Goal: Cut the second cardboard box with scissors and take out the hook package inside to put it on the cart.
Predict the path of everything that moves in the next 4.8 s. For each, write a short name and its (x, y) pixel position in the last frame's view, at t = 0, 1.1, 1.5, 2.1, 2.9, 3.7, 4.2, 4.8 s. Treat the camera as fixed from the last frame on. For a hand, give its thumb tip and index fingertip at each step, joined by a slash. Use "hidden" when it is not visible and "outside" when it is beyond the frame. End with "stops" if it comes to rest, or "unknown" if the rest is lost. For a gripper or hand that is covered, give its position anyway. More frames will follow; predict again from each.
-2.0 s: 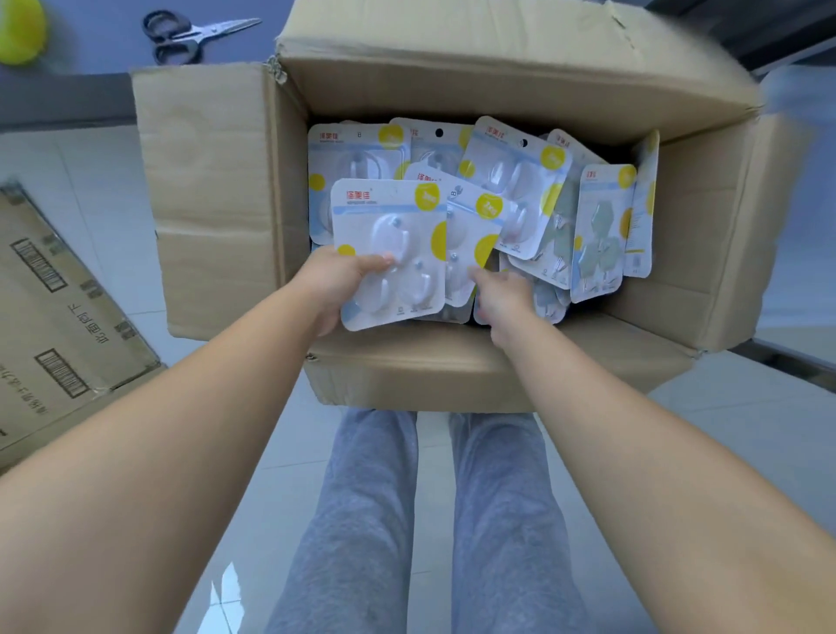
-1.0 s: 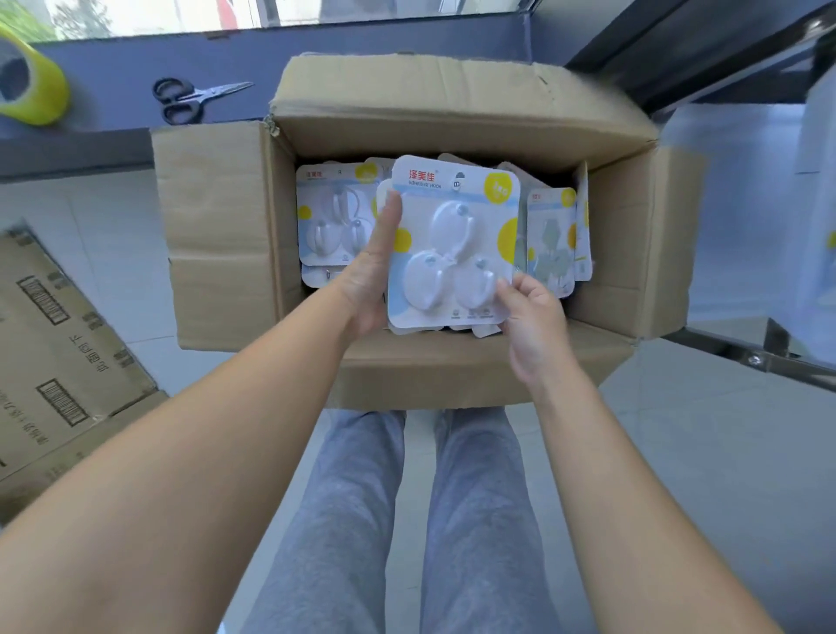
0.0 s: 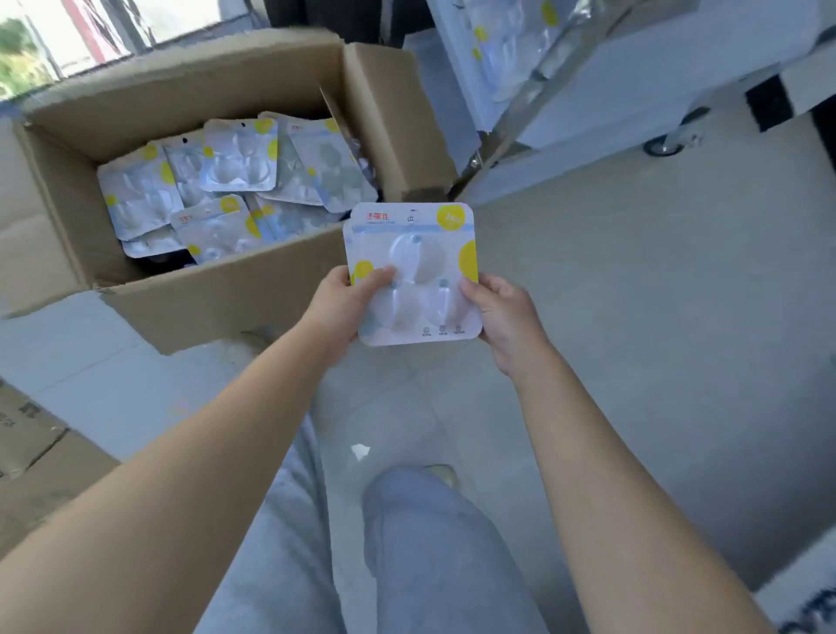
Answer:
white oval hook pack: (414, 273) (676, 119) (655, 49) outside outside outside stops
white oval hook pack: hidden hidden (634, 96) outside outside outside outside outside
left hand: (394, 266)/(384, 273) (640, 121)/(639, 129) (636, 61)/(624, 44) (610, 21)/outside outside outside outside (534, 182)/(511, 162)
right hand: (458, 283)/(451, 282) (708, 133)/(697, 143) (691, 39)/(676, 34) outside outside outside outside (531, 189)/(521, 184)

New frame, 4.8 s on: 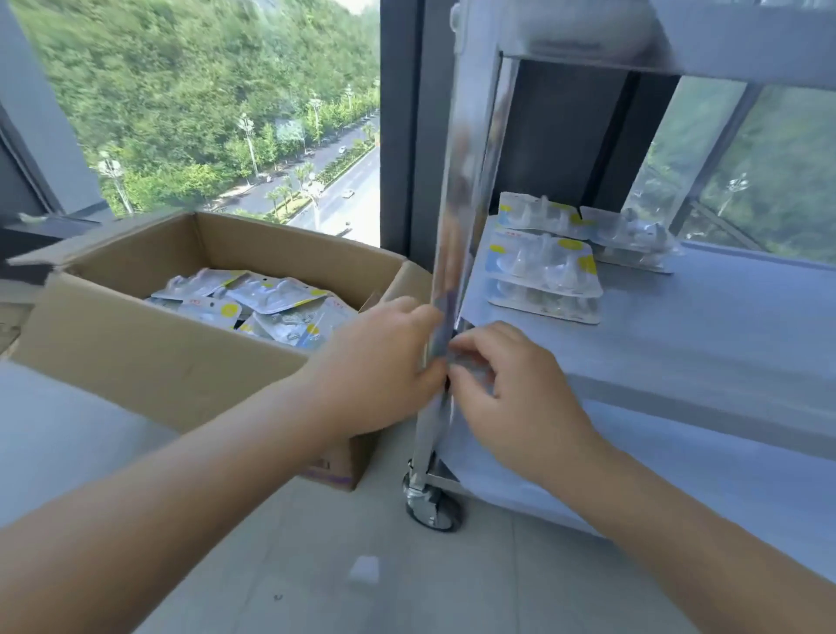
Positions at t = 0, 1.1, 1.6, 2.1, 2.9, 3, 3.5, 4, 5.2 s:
white oval hook pack: (274, 293) (274, 293) (291, 284) (293, 263) (304, 246) (284, 245) (265, 268) (263, 293) (275, 253)
white oval hook pack: (206, 312) (206, 312) (208, 317) (197, 266) (208, 237) (201, 252) (203, 289) (191, 299) hidden
left hand: (453, 345)/(441, 318) (190, 272)/(204, 275) (225, 315)/(230, 302) (191, 236)/(184, 249) (206, 244)/(204, 242) (196, 231)/(200, 239) (220, 250)/(212, 257) (221, 239)/(228, 249) (221, 239)/(232, 238)

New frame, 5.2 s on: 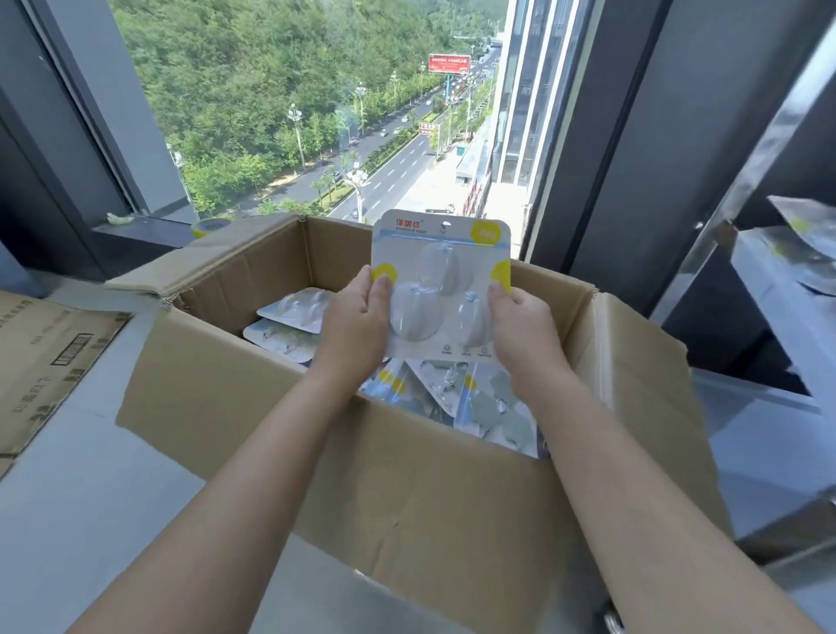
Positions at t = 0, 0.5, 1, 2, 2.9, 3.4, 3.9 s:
white oval hook pack: (440, 285) outside outside outside outside outside outside
left hand: (391, 272)/(393, 267) outside/(646, 583) unknown
right hand: (492, 282)/(476, 312) outside outside outside outside outside (669, 560)/(673, 592)

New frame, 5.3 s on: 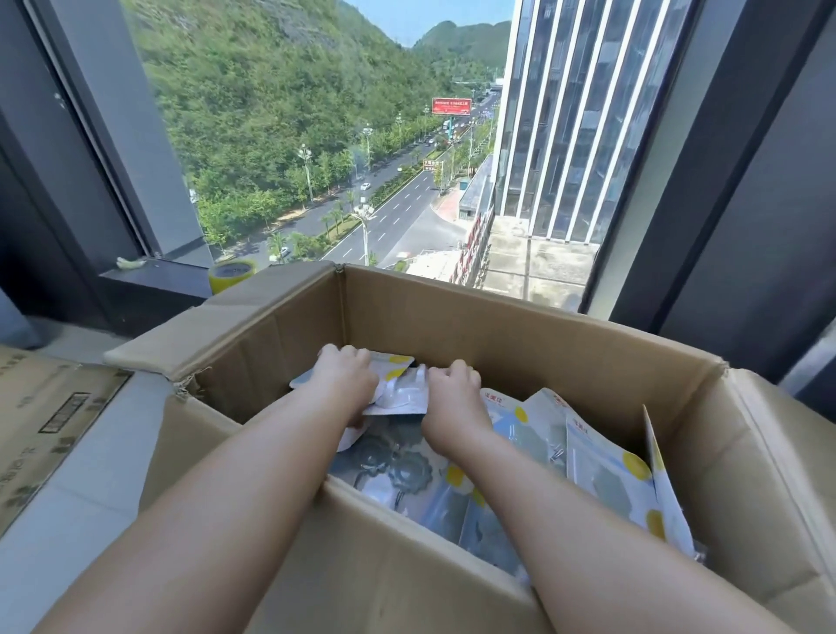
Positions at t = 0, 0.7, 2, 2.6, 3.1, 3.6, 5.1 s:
white oval hook pack: (355, 369) (401, 341) (579, 392) hidden hidden hidden outside
white oval hook pack: (402, 392) (420, 387) (710, 379) outside hidden hidden outside
left hand: (364, 396)/(367, 374) (365, 356)/(388, 343) (602, 433)/(526, 372) unknown
right hand: (440, 405)/(429, 381) (453, 400)/(445, 379) (644, 429)/(616, 445) unknown

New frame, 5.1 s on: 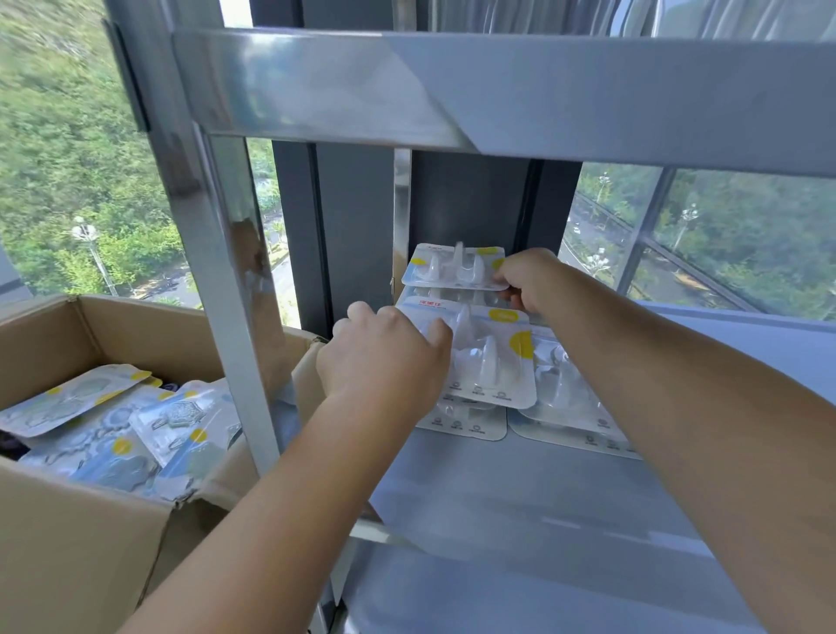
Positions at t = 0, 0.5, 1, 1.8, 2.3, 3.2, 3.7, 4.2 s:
white oval hook pack: (466, 356) (466, 354) (467, 348) (450, 342) (446, 341) (346, 332) hidden hidden
left hand: (423, 312)/(388, 335) (424, 312)/(395, 341) (434, 313)/(394, 332) (396, 360)/(389, 352) (406, 363)/(397, 372) (89, 412)/(99, 413) (62, 391)/(56, 401) (110, 400)/(109, 379)
right hand: (501, 278)/(497, 280) (503, 275)/(504, 275) (524, 274)/(520, 279) (511, 326)/(514, 343) (503, 328)/(502, 340) (147, 421)/(147, 433) (150, 394)/(153, 398) (108, 386)/(119, 383)

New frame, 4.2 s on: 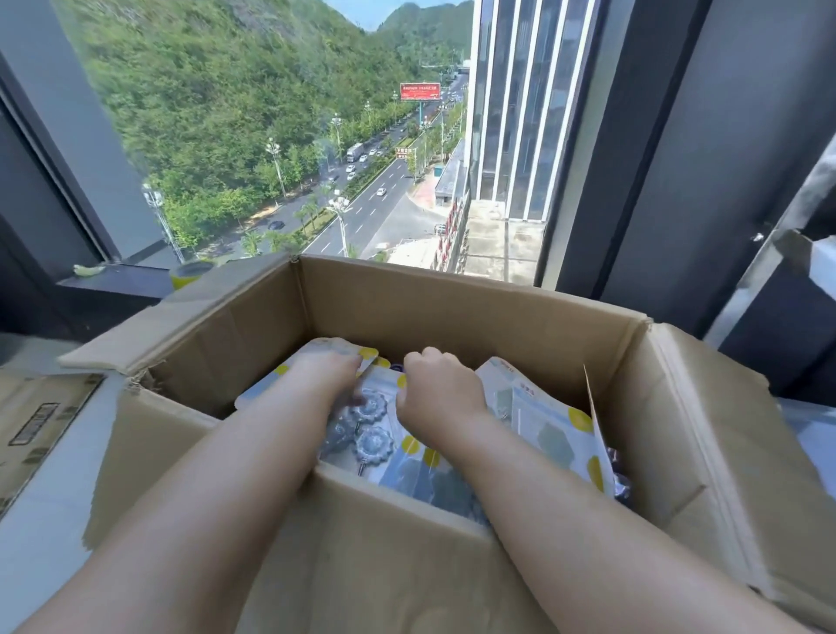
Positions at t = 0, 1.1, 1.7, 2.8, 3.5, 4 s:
green hexagon hook pack: (303, 370) (424, 358) (379, 337) (362, 336) (416, 341) outside
green hexagon hook pack: (484, 431) (484, 431) (462, 409) (433, 345) (435, 344) outside
left hand: (363, 387)/(347, 359) (422, 332)/(386, 306) (375, 337)/(370, 329) (345, 341)/(331, 336) (418, 344)/(422, 331) outside
right hand: (406, 377)/(410, 372) (445, 350)/(439, 347) (441, 471)/(463, 382) (461, 366)/(438, 331) (473, 362)/(475, 314) outside

